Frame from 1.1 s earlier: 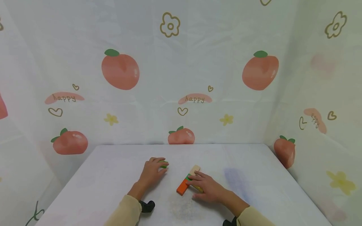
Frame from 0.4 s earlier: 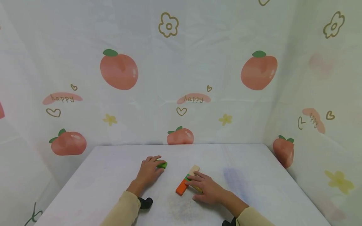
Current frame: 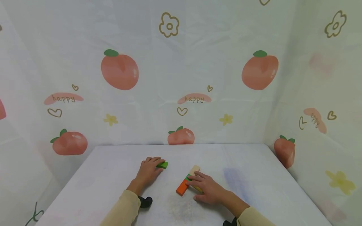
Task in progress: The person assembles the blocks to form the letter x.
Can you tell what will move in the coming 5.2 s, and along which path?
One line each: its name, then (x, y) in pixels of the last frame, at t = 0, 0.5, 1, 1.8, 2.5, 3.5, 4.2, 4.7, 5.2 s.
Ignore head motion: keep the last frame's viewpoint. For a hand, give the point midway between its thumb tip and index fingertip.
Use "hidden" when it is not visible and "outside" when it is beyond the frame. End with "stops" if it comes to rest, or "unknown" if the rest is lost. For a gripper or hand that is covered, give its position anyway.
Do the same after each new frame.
light green rectangular block: (162, 164) (162, 164) (162, 163) (163, 162) (170, 164) (175, 170) (178, 173) stops
left hand: (162, 166) (161, 166) (160, 167) (162, 165) (169, 166) (175, 173) (178, 176) stops

